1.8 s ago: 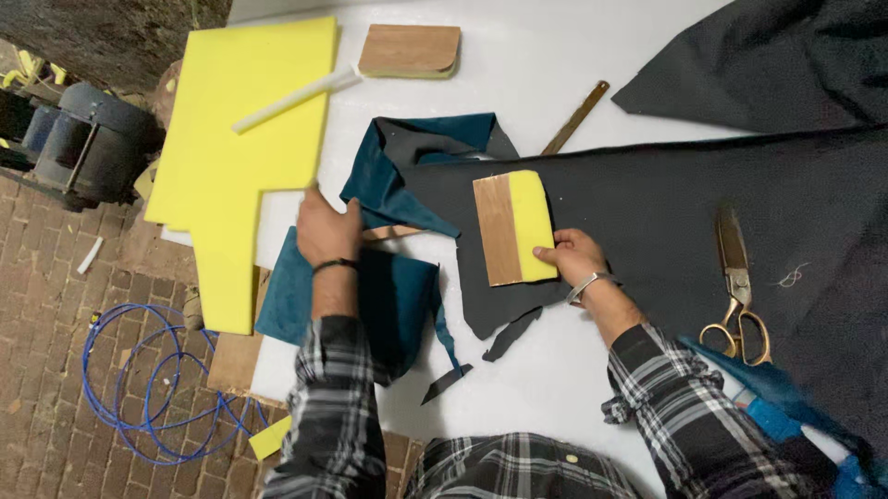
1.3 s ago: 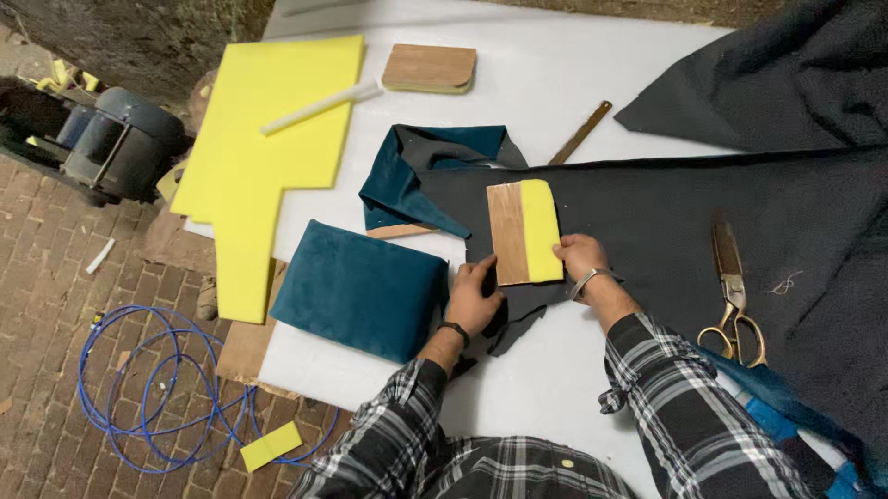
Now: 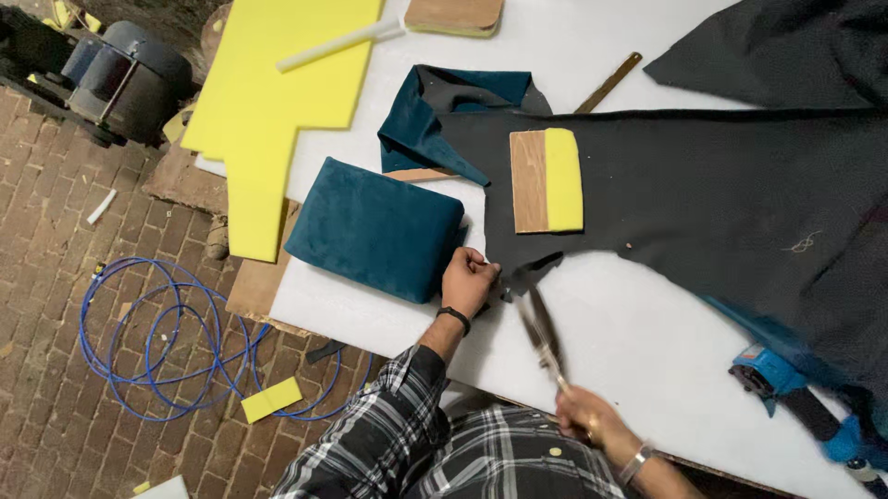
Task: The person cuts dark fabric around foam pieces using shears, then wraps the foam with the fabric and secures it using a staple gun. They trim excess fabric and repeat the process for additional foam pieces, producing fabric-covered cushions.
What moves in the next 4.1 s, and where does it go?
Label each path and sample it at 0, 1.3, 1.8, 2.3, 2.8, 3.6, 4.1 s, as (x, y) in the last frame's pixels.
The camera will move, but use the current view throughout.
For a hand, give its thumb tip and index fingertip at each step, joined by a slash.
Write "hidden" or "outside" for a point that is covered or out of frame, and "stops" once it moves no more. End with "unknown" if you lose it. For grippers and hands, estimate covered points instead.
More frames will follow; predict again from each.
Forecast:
brass-handled shears: (547, 352) (502, 237) (497, 220) (500, 160) (608, 330) (608, 260) (609, 244)
large dark fabric sheet: (749, 194) (743, 186) (742, 182) (798, 178) stops
long teal and gray fabric offcut: (441, 114) (443, 115) (442, 112) (443, 121) (424, 116) stops
left hand: (496, 266)/(479, 262) (445, 264)/(452, 252) (410, 256)/(416, 254) (349, 222)/(353, 217) (475, 177)/(456, 180) (567, 256)/(561, 209) (568, 259)/(562, 210)
right hand: (562, 387)/(563, 406) (495, 274)/(498, 300) (485, 241)/(495, 268) (480, 188)/(488, 210) (596, 364)/(599, 393) (590, 295)/(600, 323) (593, 267)/(600, 292)

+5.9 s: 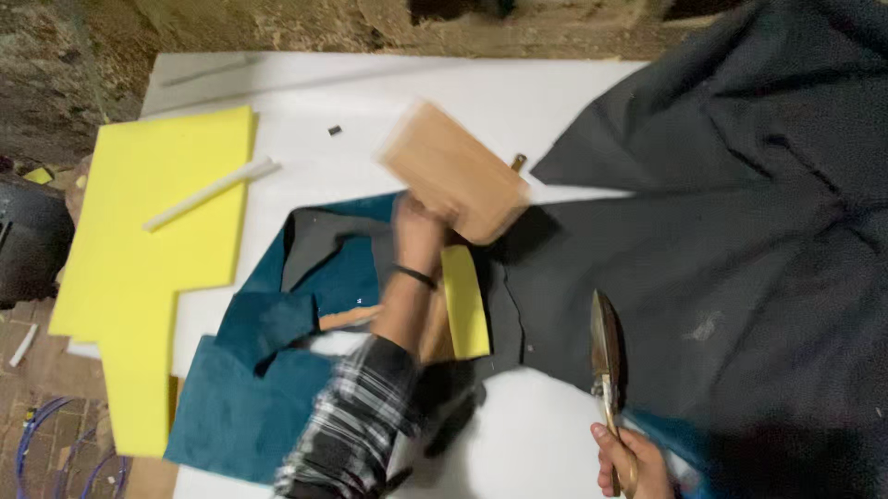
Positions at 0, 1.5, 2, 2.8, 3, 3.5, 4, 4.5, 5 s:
brass-handled shears: (606, 388) (533, 386) (547, 381) (630, 402) (637, 388) (643, 351) (632, 307) (625, 247) (676, 300)
foam-backed wooden block: (455, 172) (565, 282) stops
large dark fabric sheet: (735, 249) (766, 310) (775, 316) (819, 327) stops
cut fabric piece, teal with gray backing: (502, 319) (502, 319) (502, 319) (502, 319) (502, 319) (502, 319) (502, 319) (502, 319) (445, 296)
left hand: (460, 196)/(438, 186) (513, 348)/(534, 347) (524, 355)/(534, 347) (587, 360)/(586, 348) (575, 370)/(590, 350) (580, 376)/(593, 355) (584, 372)/(595, 354) (584, 374)/(594, 355) (422, 314)/(378, 312)
right hand: (592, 424)/(595, 449) (507, 360)/(493, 374) (534, 355)/(517, 372) (601, 423)/(608, 447) (611, 408)/(621, 438) (623, 382)/(643, 414) (615, 324)/(626, 346) (609, 274)/(618, 286) (657, 339)/(674, 318)

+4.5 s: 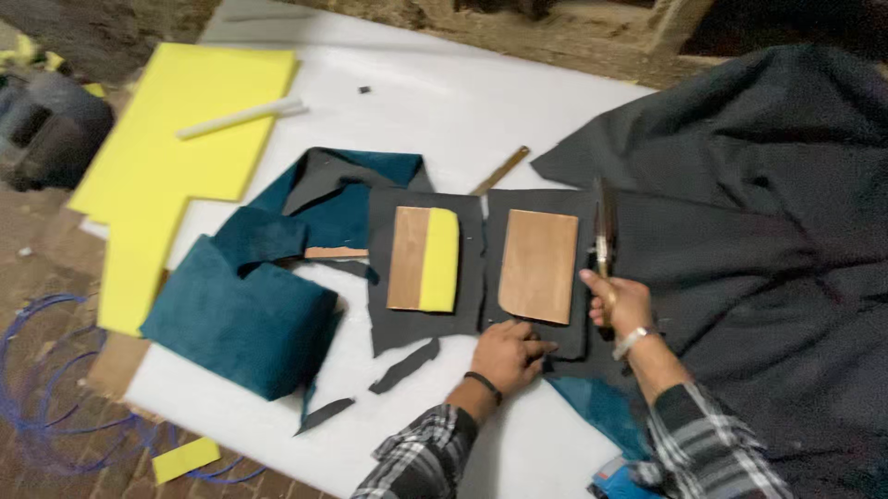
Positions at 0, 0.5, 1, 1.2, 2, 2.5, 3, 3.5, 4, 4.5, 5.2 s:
brass-handled shears: (604, 252) (637, 307) (633, 317) stops
wooden block with yellow foam strip: (423, 259) (423, 259) (429, 290) (426, 300) (514, 375) (533, 441) (498, 491) hidden hidden hidden hidden
cut fabric piece, teal with gray backing: (423, 272) (429, 264) (429, 302) (423, 313) (435, 392) (419, 369) outside (493, 453) (494, 447) (499, 437) (499, 432)
left hand: (540, 363)/(553, 348) (404, 272)/(365, 263) (417, 314)/(399, 296) (409, 329)/(395, 295) (407, 361)/(408, 327) (421, 376)/(423, 366) (348, 458)/(366, 451) (431, 380)/(432, 345) outside/(513, 465) (527, 497)/(531, 435) (524, 472)/(520, 406)
right hand: (586, 278)/(592, 293) (616, 346)/(636, 330) (436, 309)/(485, 268) (414, 330)/(462, 299) (529, 403)/(537, 378) (547, 442)/(551, 415) (503, 476)/(493, 419) (550, 467)/(563, 453) (548, 470)/(559, 457) stops

